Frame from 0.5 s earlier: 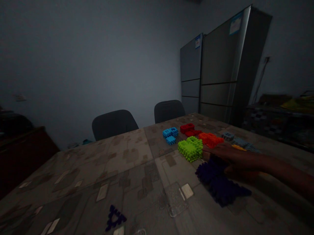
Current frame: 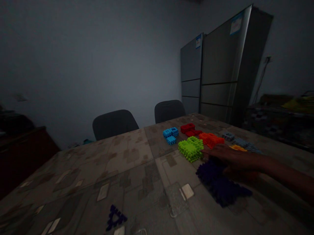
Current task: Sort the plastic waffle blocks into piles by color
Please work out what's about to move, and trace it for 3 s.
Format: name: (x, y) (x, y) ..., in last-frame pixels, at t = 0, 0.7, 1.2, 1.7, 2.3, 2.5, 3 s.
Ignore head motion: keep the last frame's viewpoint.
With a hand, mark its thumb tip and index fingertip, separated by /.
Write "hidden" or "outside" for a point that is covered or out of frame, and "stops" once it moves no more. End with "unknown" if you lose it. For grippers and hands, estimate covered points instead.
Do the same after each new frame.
purple gear-shaped waffle block: hidden (189, 189) (210, 168) (207, 168) stops
right hand: (227, 170)/(203, 151) (208, 144)/(206, 118) (216, 144)/(214, 125) (213, 152)/(202, 140) (210, 174)/(197, 151) (212, 174)/(197, 152) (216, 173)/(199, 152)

